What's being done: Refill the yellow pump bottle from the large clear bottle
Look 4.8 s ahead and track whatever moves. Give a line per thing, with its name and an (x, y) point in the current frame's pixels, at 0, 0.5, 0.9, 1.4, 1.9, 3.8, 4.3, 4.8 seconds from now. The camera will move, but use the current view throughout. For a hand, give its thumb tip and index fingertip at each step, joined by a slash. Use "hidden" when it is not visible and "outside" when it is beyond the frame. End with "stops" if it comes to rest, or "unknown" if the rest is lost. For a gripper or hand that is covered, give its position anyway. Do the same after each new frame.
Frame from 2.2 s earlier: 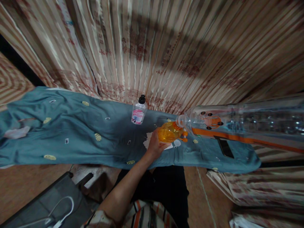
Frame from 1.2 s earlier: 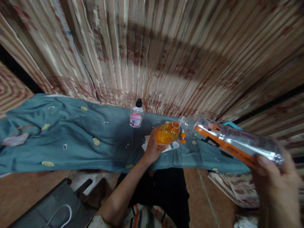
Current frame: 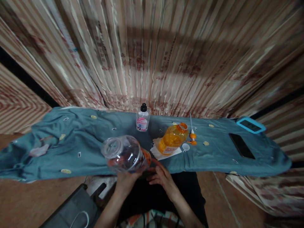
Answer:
small pink-labelled bottle with black cap: (143, 120) (143, 120) (143, 120) (143, 120) (143, 120) hidden (195, 123) (195, 123)
right hand: (156, 166)/(149, 160) (167, 176)/(162, 170) (176, 173)/(172, 168) (184, 148)/(189, 142) (172, 122)/(173, 118) unknown

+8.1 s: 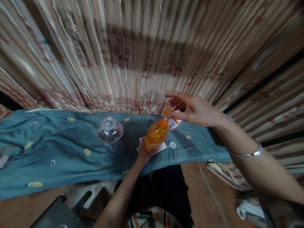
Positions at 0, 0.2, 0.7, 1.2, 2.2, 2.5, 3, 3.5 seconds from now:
right hand: (167, 119)/(163, 102) (178, 123)/(174, 111) (156, 127)/(157, 121) (157, 127)/(159, 122) (157, 128)/(162, 122) (158, 127)/(161, 123) (157, 126)/(161, 120) (157, 126)/(162, 119)

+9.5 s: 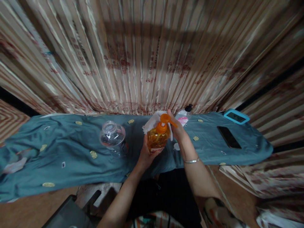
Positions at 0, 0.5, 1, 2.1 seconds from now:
white paper tissue: (153, 122) (172, 133) (173, 127) (162, 142)
left hand: (163, 150)/(150, 131) (157, 144)/(148, 131) (164, 160)/(146, 142) unknown
right hand: (166, 111)/(163, 114) (159, 141)/(159, 136) (151, 133)/(161, 136) (158, 140)/(170, 126)

